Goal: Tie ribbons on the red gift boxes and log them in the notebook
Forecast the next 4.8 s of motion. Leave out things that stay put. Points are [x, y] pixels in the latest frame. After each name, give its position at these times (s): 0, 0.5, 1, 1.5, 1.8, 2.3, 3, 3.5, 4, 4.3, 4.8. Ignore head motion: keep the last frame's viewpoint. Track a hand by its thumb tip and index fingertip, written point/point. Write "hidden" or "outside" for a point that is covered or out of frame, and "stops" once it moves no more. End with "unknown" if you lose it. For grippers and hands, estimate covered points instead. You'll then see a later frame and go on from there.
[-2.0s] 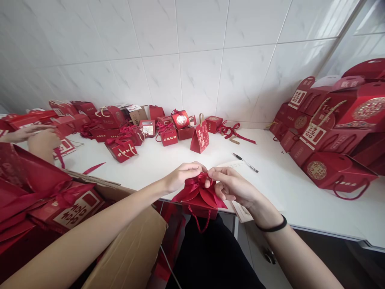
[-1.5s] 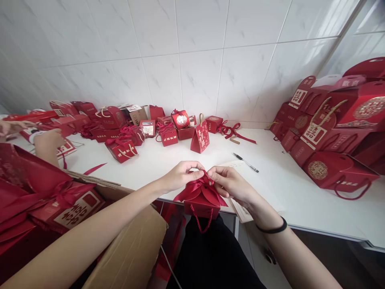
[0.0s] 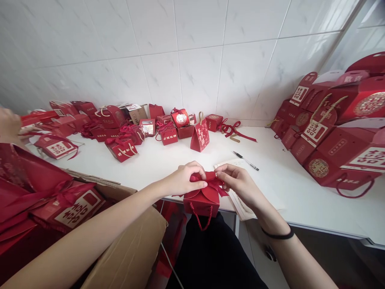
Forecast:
red gift box with ribbon bow: [202, 197] [205, 196] [206, 189] [210, 188] [210, 189] [208, 194] [207, 195] [206, 196] [206, 195] [206, 192] [206, 191]
left hand: [207, 184]/[204, 183] [202, 181]/[205, 183] [207, 182]/[202, 184] [204, 187]/[201, 187] [206, 185]/[202, 186] [206, 183]/[203, 184] [207, 181]/[205, 185] [207, 182]/[204, 184] [194, 183]/[187, 187] [193, 181]/[186, 189] [192, 183]/[193, 177]
right hand: [215, 171]/[215, 174] [220, 185]/[227, 199] [196, 213]/[196, 208] [190, 201]/[184, 202] [181, 210]/[178, 211] [223, 184]/[228, 196] [219, 205]/[230, 223] [213, 182]/[218, 187] [217, 176]/[221, 186] [219, 176]/[221, 184] [220, 175]/[221, 182]

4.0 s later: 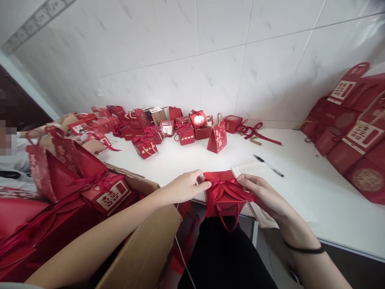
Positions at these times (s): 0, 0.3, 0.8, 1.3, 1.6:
left hand: [211, 182]/[204, 186] [211, 180]/[203, 187] [209, 182]/[210, 176] [200, 173]/[196, 178] [210, 171]/[204, 178]

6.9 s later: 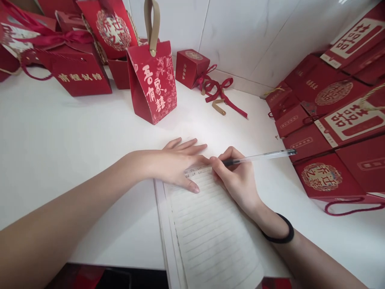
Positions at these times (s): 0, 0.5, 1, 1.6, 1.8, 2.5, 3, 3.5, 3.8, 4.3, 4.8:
clear pen with black grip: [256, 158] [244, 160] [251, 156] stops
left hand: [201, 192]/[211, 164] [203, 192]/[208, 167] [206, 188]/[210, 166] [209, 181]/[208, 165] [207, 180]/[208, 165] [206, 186]/[210, 165] [203, 189]/[210, 165] stops
right hand: [209, 157]/[220, 167] [208, 159]/[223, 173] [215, 157]/[230, 170] stops

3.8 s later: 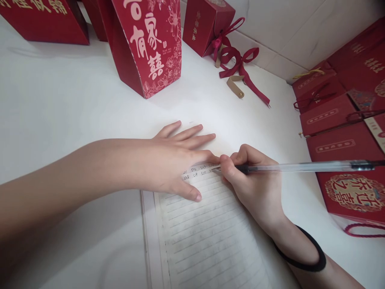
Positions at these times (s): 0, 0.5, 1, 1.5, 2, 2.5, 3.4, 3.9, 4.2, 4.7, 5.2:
red floral gift box with tan handle: [147, 41] [147, 41] [147, 41] [147, 41] [147, 41] [147, 41] [125, 18] [197, 132] [198, 134] stops
left hand: [204, 192]/[214, 161] [205, 196]/[216, 163] [204, 196]/[216, 163] [205, 196]/[214, 163] [203, 196]/[215, 162] [201, 204]/[218, 162] unknown
right hand: [223, 157]/[240, 176] [223, 156]/[241, 176] [223, 156]/[240, 175] [224, 158]/[241, 176] [226, 157]/[244, 176] [257, 131]/[254, 144] [282, 136]/[266, 127] unknown

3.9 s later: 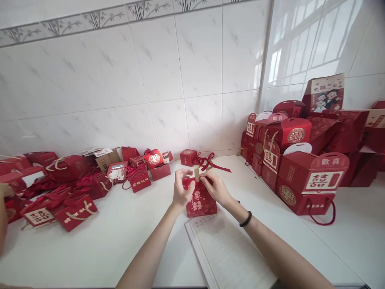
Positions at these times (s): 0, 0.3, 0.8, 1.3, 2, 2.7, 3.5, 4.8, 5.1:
clear pen with black grip: [238, 201] [238, 201] [238, 201] [238, 201] [225, 183] [224, 174] [221, 181] [211, 202] [208, 206]
red floral gift box with tan handle: [200, 197] [201, 197] [201, 198] [201, 198] [200, 195] [194, 181] [201, 182] [176, 190] [181, 185]
left hand: [194, 182]/[189, 174] [194, 177]/[197, 178] [196, 180]/[200, 176] [196, 180]/[200, 176] [195, 190]/[193, 174] [182, 174]/[186, 172] [186, 175]/[193, 178] [184, 202]/[171, 193] [185, 197]/[175, 189]
right hand: [202, 176]/[199, 180] [203, 179]/[199, 179] [204, 179]/[201, 180] [204, 179]/[202, 181] [224, 181]/[225, 178] [223, 174]/[220, 174] [215, 174]/[218, 181] [205, 207]/[208, 196] [207, 222]/[206, 206]

